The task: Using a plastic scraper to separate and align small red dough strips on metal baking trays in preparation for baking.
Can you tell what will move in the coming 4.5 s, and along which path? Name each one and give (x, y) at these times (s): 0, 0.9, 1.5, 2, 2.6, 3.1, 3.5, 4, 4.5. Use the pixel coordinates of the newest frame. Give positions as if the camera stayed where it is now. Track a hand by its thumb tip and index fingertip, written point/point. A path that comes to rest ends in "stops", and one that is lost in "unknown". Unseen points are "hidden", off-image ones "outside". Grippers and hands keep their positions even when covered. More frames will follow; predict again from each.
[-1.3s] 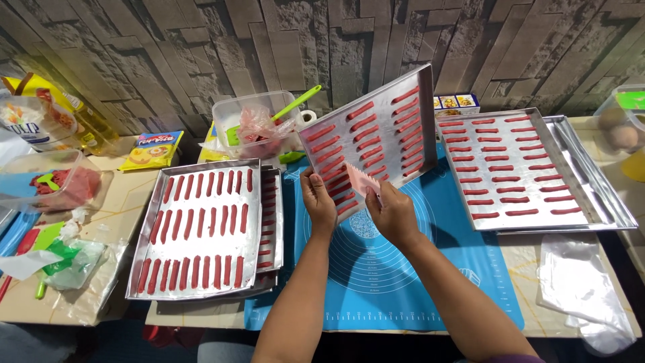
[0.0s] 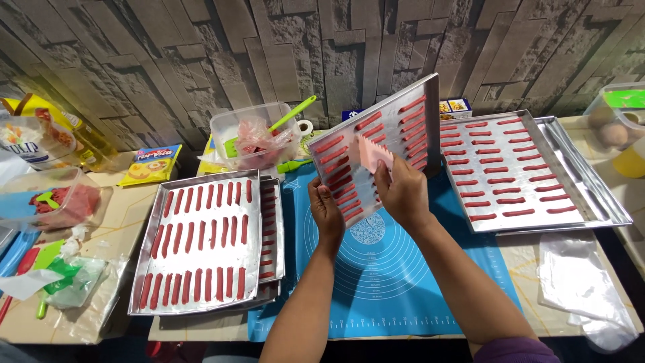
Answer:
metal baking tray with red dough strips: (377, 147) (377, 150) (374, 146) (370, 146) (374, 147) (372, 149) (375, 149) (377, 150) (365, 154)
pink serrated plastic scraper: (374, 157) (368, 151) (348, 219) (348, 214) (344, 204) (343, 194) (339, 182) (332, 167) (380, 167)
right hand: (374, 163)/(381, 166) (369, 159)/(378, 154) (350, 225)/(351, 217) (347, 224)/(350, 209) (343, 215)/(347, 199) (343, 202)/(349, 187) (341, 190)/(348, 175) (331, 176)/(340, 159) (379, 170)/(385, 172)

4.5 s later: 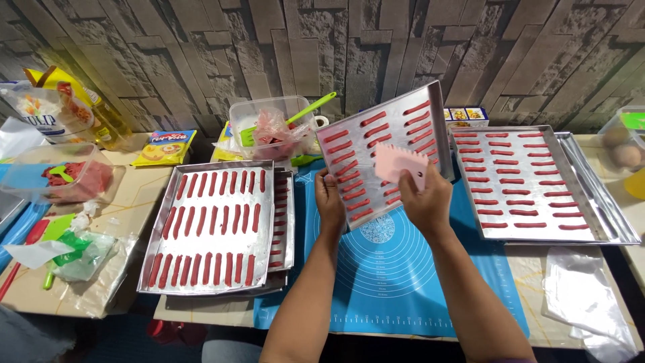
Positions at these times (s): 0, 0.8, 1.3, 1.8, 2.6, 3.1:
metal baking tray with red dough strips: (384, 152) (382, 156) (398, 156) stops
pink serrated plastic scraper: (399, 165) (377, 183) (366, 190) stops
left hand: (330, 177)/(339, 169) (320, 174)/(329, 171) (336, 179)/(350, 172) (339, 181)/(352, 174) (338, 180)/(352, 174) (336, 179)/(343, 172)
right hand: (398, 168)/(404, 171) (383, 193)/(382, 184) (382, 196)/(371, 193) (378, 193)/(369, 190) (382, 194)/(372, 191) (375, 200)/(380, 188)

